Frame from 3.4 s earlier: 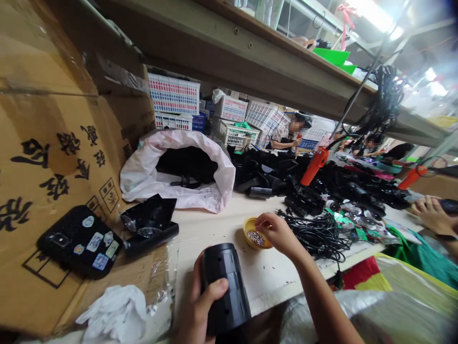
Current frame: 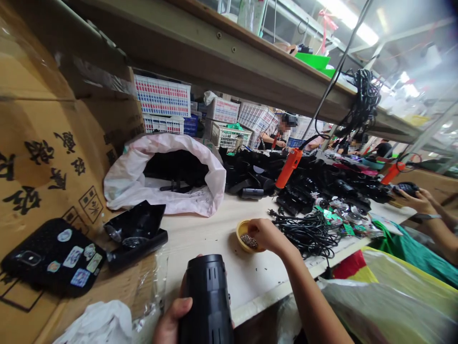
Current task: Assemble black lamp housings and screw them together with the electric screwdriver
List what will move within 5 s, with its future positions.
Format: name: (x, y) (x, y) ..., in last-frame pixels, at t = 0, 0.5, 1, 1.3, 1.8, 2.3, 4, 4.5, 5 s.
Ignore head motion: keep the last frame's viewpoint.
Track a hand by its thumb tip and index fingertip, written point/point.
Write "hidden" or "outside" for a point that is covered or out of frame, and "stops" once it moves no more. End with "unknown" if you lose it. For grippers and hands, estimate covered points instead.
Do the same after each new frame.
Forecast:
orange electric screwdriver: (288, 169) (288, 169) (288, 169) (288, 169) (288, 169) (288, 169) (288, 169) (288, 169) (274, 192)
right hand: (246, 233)/(248, 236) (230, 308)/(233, 312) (228, 324)/(232, 287) (247, 237)/(249, 239) (243, 241)/(245, 237) (240, 238)/(242, 235) unknown

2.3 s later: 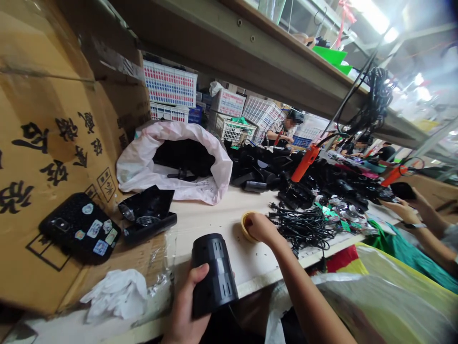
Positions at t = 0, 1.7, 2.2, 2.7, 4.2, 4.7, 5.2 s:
black cylindrical lamp housing: (213, 274) hidden hidden (214, 276) (218, 291) (213, 278) (212, 278)
orange electric screwdriver: (305, 163) (305, 163) (305, 163) (284, 179) (247, 199) (333, 226) (282, 236)

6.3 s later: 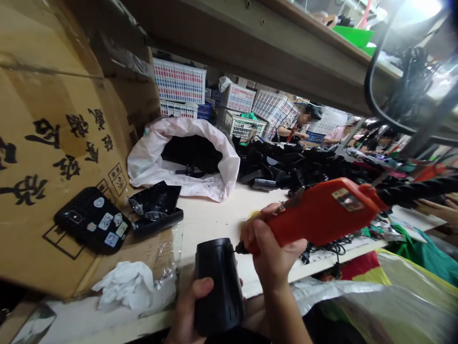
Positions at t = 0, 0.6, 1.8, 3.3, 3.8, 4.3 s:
black cylindrical lamp housing: (218, 286) (217, 280) (206, 272) hidden (197, 288) (219, 287)
orange electric screwdriver: (315, 217) (299, 205) (291, 229) (321, 151) stops
black U-shaped bracket: hidden hidden hidden (202, 164) (244, 266) (244, 266)
left hand: (212, 277)/(226, 265) (208, 271)/(220, 251) (201, 257)/(222, 266) unknown
right hand: (254, 218)/(267, 214) (257, 215)/(265, 203) (244, 261)/(245, 249) (199, 165)/(199, 160) (231, 301)/(216, 308) (233, 314)/(220, 318)

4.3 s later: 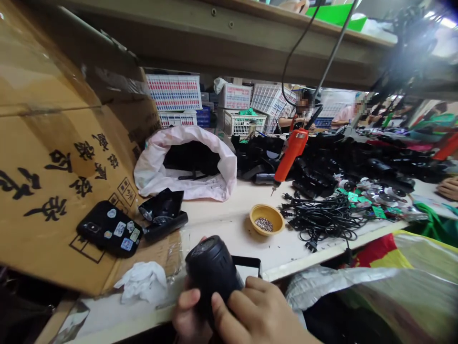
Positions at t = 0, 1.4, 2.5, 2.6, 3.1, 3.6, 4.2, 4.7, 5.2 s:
black cylindrical lamp housing: (214, 276) (229, 269) (215, 252) (216, 251) (218, 250) (218, 252) stops
black U-shaped bracket: (248, 262) (256, 269) (233, 240) (233, 239) (234, 242) (236, 244) hidden hidden (232, 245)
right hand: (226, 298)/(216, 303) (240, 277)/(241, 282) (222, 250)/(224, 247) (222, 250)/(224, 247) (255, 221)/(258, 220) (259, 220)/(263, 221) (224, 246)/(222, 252) (217, 250)/(220, 247) (253, 202)/(277, 185)

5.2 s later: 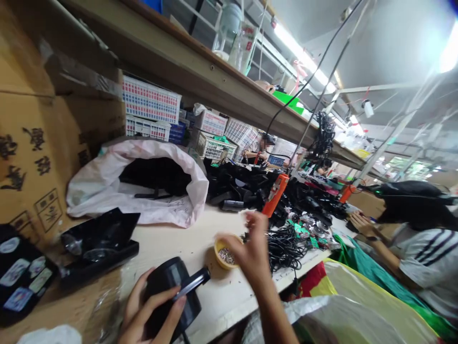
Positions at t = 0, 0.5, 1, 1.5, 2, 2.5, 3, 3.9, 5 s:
black cylindrical lamp housing: (172, 298) (173, 296) (174, 296) (173, 296) (174, 295) (180, 287) (179, 289) (181, 295) (182, 293)
orange electric screwdriver: (276, 195) (247, 206) (226, 219) (224, 221) (233, 216) (273, 191) stops
black U-shaped bracket: (192, 284) (193, 282) (197, 282) (188, 284) (194, 285) (174, 274) (175, 292) (172, 294) (168, 297)
left hand: (178, 293)/(178, 288) (179, 295)/(181, 285) (182, 293)/(184, 284) (183, 293)/(182, 283) (182, 295)/(182, 283) (151, 290)/(146, 275) (178, 296)/(188, 275) (182, 294)/(186, 290) (180, 294)/(186, 291)
right hand: (224, 232)/(247, 216) (235, 204)/(235, 217) (210, 231)/(207, 240) (192, 244)/(193, 252) (217, 232)/(209, 236) outside/(210, 238) outside/(187, 242) (218, 256)/(221, 252) (184, 290)/(190, 286)

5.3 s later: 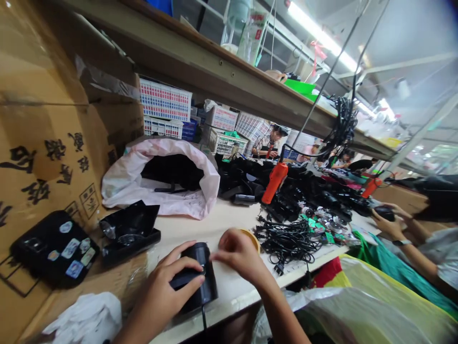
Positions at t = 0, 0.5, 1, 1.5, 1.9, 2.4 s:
orange electric screwdriver: (274, 183) (261, 200) (251, 210) (248, 210) (248, 209) (244, 214)
right hand: (214, 247)/(227, 238) (244, 199)/(260, 201) (221, 218)/(231, 216) (218, 217)/(228, 223) (220, 216)/(229, 219) (207, 229)/(219, 224)

